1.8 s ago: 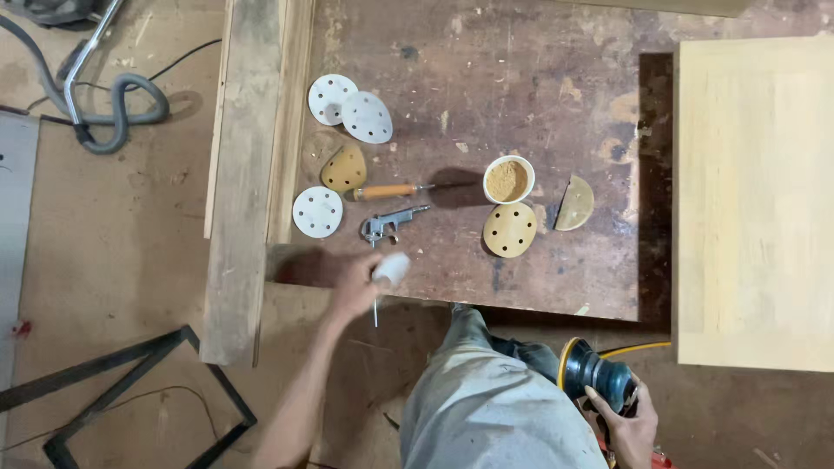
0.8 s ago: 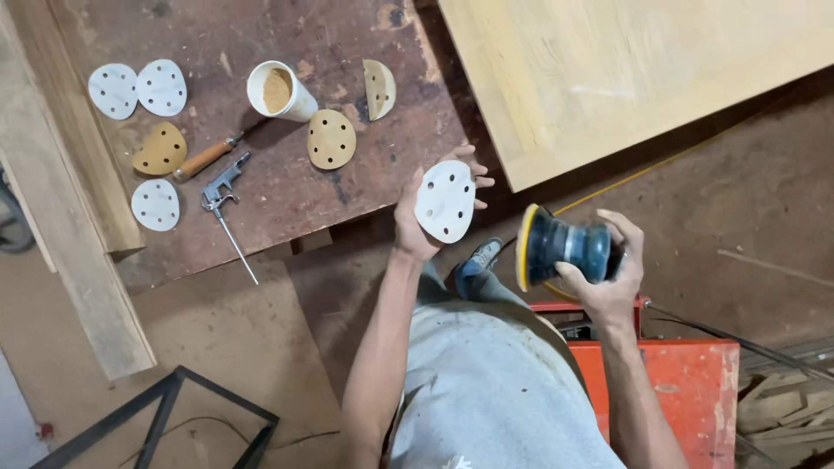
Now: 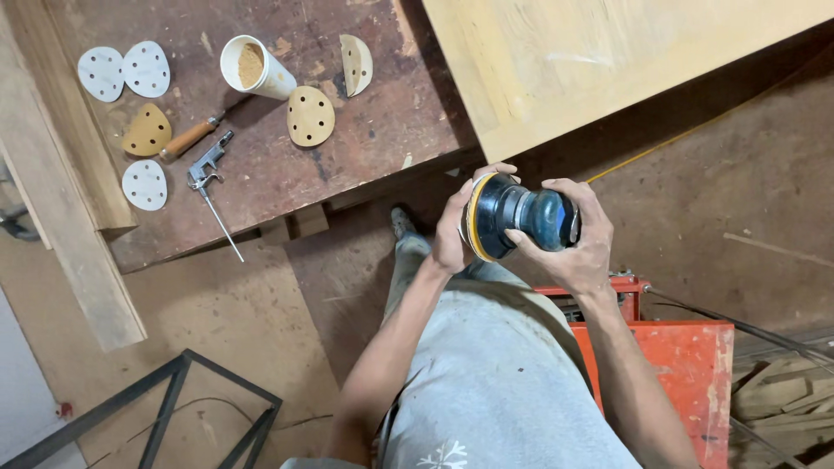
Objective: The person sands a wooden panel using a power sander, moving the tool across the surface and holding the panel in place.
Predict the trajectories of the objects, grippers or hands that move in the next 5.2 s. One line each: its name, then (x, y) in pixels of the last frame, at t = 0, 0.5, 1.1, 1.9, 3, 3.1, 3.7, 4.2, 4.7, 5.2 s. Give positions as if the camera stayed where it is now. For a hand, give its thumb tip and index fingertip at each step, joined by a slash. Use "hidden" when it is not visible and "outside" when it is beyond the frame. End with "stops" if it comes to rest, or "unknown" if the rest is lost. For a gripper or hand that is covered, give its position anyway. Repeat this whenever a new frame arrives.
blue and black orbital sander: (524, 219) (619, 214) (565, 220) (528, 229) (547, 229) (527, 231) (508, 211) (450, 160) (456, 156) (444, 161)
golden sanding disc with white back: (467, 219) (399, 123) (347, 113) (369, 115) (367, 200) (370, 193) (385, 145) (387, 131) (376, 130) (375, 141)
worn pale tan sanding disc: hidden (575, 209) (524, 224) (247, 114) stops
left hand: (466, 184)/(510, 163) (435, 137)/(374, 88) (526, 251)/(517, 261) (370, 132)/(361, 127) (376, 240)/(388, 214) (373, 219)/(390, 200) (380, 147)/(426, 137) (400, 135)/(445, 118) (391, 134)/(433, 116) (398, 141)/(441, 121)
right hand: (511, 232)/(547, 182) (637, 204)/(637, 172) (566, 214)/(577, 181) (535, 221)/(543, 191) (542, 211)/(565, 200) (519, 217)/(543, 205) (505, 210)/(533, 175) (438, 169)/(479, 128) (447, 164)/(490, 126) (434, 170)/(472, 131)

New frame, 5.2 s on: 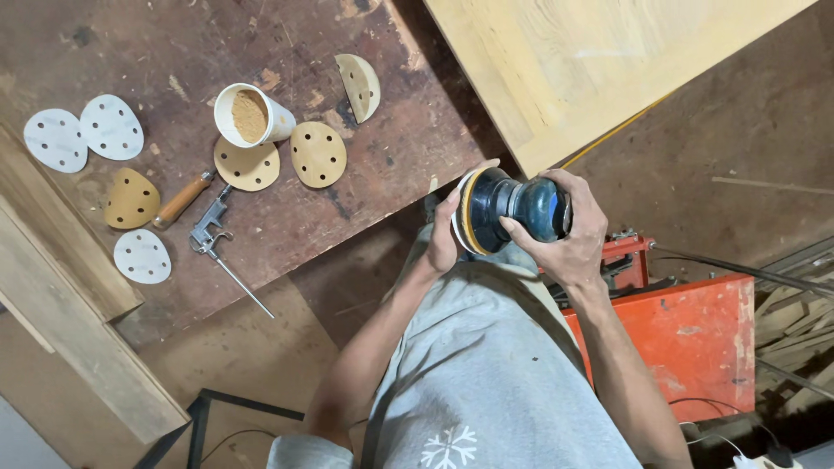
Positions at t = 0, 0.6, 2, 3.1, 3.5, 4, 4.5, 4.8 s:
blue and black orbital sander: (516, 210) (521, 213) (604, 121) (566, 135) (676, 63) (557, 149) (555, 155) (601, 128)
left hand: (454, 190)/(493, 157) (461, 192)/(499, 155) (534, 197)/(558, 187) (523, 158)/(526, 161) (521, 154)/(511, 151) (483, 183)/(516, 175) (467, 178)/(489, 155) (536, 143)/(519, 135)
right hand: (505, 219)/(545, 175) (506, 223)/(551, 180) (605, 146)/(590, 99) (560, 160)/(548, 121) (666, 78)/(674, 36) (545, 177)/(534, 144) (546, 181)/(529, 151) (586, 155)/(580, 118)

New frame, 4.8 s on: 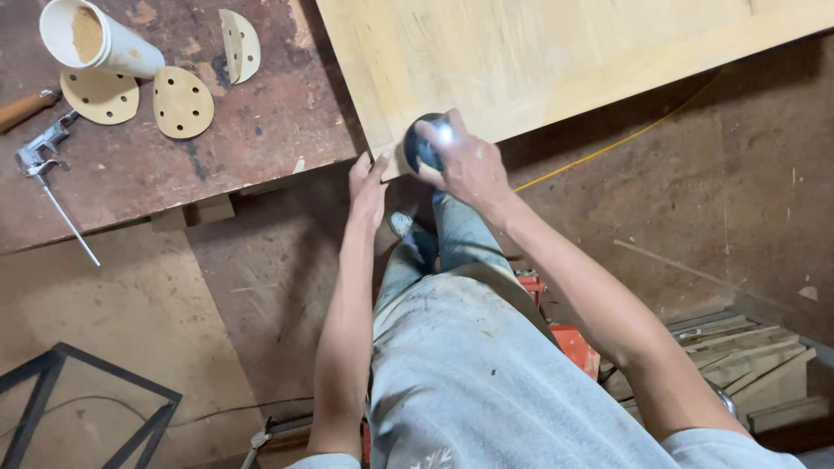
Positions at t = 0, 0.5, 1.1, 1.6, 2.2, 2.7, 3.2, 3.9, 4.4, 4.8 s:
blue and black orbital sander: (431, 143) (542, 98) (368, 158) (521, 101) (621, 72) (440, 139) (557, 99) (726, 38) (558, 85) (499, 114)
left hand: (395, 149)/(388, 139) (374, 167)/(388, 156) (327, 172)/(340, 166) (400, 146)/(382, 138) (396, 149)/(392, 151) (376, 139)/(377, 137) (367, 154)/(360, 154) (365, 147)/(359, 146) (368, 148)/(363, 146) (355, 139)/(348, 145)
right hand: (414, 166)/(414, 129) (529, 97)/(557, 68) (352, 181)/(346, 149) (508, 112)/(518, 78) (609, 67)/(633, 45) (419, 155)/(420, 127) (540, 122)/(542, 86) (713, 38)/(742, 9) (539, 99)/(542, 67) (487, 143)/(481, 103)

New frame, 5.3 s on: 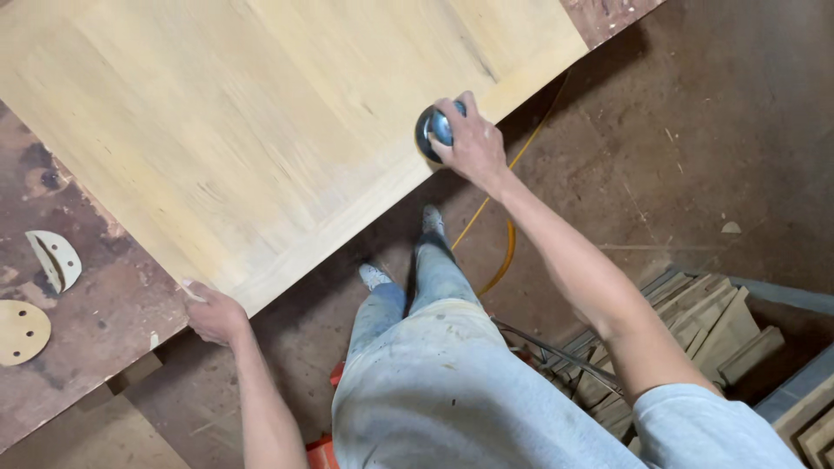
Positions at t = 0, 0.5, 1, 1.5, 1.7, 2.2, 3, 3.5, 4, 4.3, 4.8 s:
blue and black orbital sander: (442, 129) (493, 86) (415, 102) (369, 175) (331, 225) (489, 100) (506, 78) (533, 56) (580, 12) (587, 18) (450, 121)
left hand: (187, 284)/(187, 295) (181, 282)/(188, 291) (184, 284)/(195, 290) (188, 282)/(192, 291) (189, 287)/(187, 294) (181, 285)/(195, 295) (186, 287)/(196, 299) (210, 275)/(206, 299) (228, 274)/(209, 293) (227, 273)/(201, 287) (230, 269)/(203, 300)
right hand: (429, 139)/(434, 111) (480, 86)/(497, 63) (401, 107)/(412, 74) (363, 196)/(351, 160) (335, 253)/(306, 220) (474, 106)/(487, 76) (496, 88)/(507, 49) (522, 67)/(527, 30) (570, 11)/outside (574, 14)/outside (448, 143)/(436, 105)

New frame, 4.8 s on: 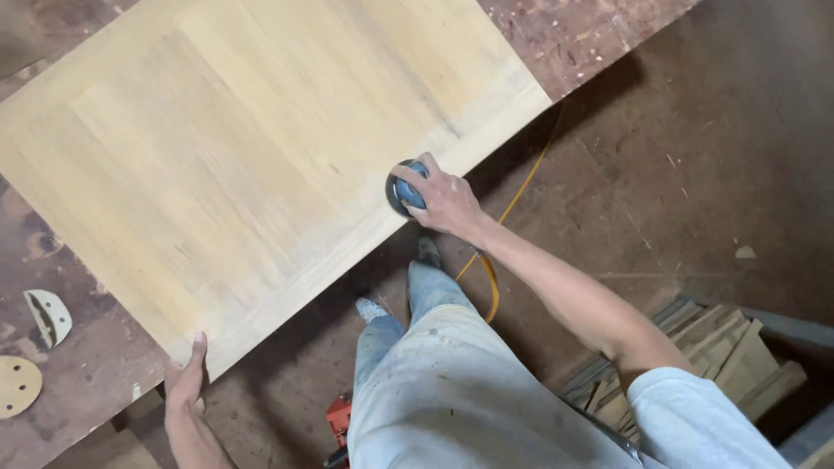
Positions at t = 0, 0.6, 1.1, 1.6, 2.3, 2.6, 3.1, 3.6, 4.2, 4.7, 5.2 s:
blue and black orbital sander: (410, 188) (544, 77) (491, 138) (322, 272) (177, 382) (254, 325) (422, 186) (549, 90) (443, 168) (457, 133) (223, 331)
left hand: (201, 331)/(179, 358) (203, 329)/(187, 347) (206, 332)/(183, 349) (200, 372)/(201, 358) (140, 401)/(147, 376) (218, 330)/(238, 314) (426, 162)/(431, 160) (379, 252)/(355, 227) (222, 350)/(183, 364) (221, 347)/(179, 366) (192, 383)/(192, 371)
right hand: (411, 207)/(396, 173) (536, 77)/(551, 48) (483, 145)/(491, 116) (326, 291)/(307, 258) (182, 404)/(151, 384) (261, 343)/(237, 316) (432, 206)/(423, 153) (542, 93)/(566, 54) (440, 186)/(432, 150) (449, 141)/(459, 100) (230, 348)/(202, 331)

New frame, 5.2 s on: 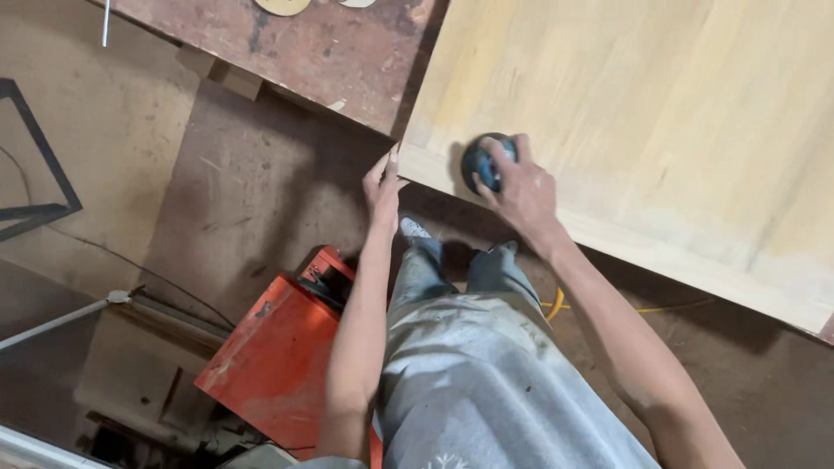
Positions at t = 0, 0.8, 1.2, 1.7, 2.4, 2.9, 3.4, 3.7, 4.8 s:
blue and black orbital sander: (491, 164) (419, 70) outside (410, 146) outside outside outside outside (479, 23)
left hand: (395, 153)/(397, 143) (407, 175)/(410, 166) (405, 175)/(412, 177) (358, 155)/(386, 152) (413, 145)/(406, 144) (404, 138)/(408, 154) (400, 134)/(413, 138) (398, 140)/(398, 141) (403, 166)/(411, 167)
right hand: (476, 179)/(482, 145) (414, 83)/(410, 50) outside (406, 163)/(401, 141) outside outside outside outside (465, 30)/outside

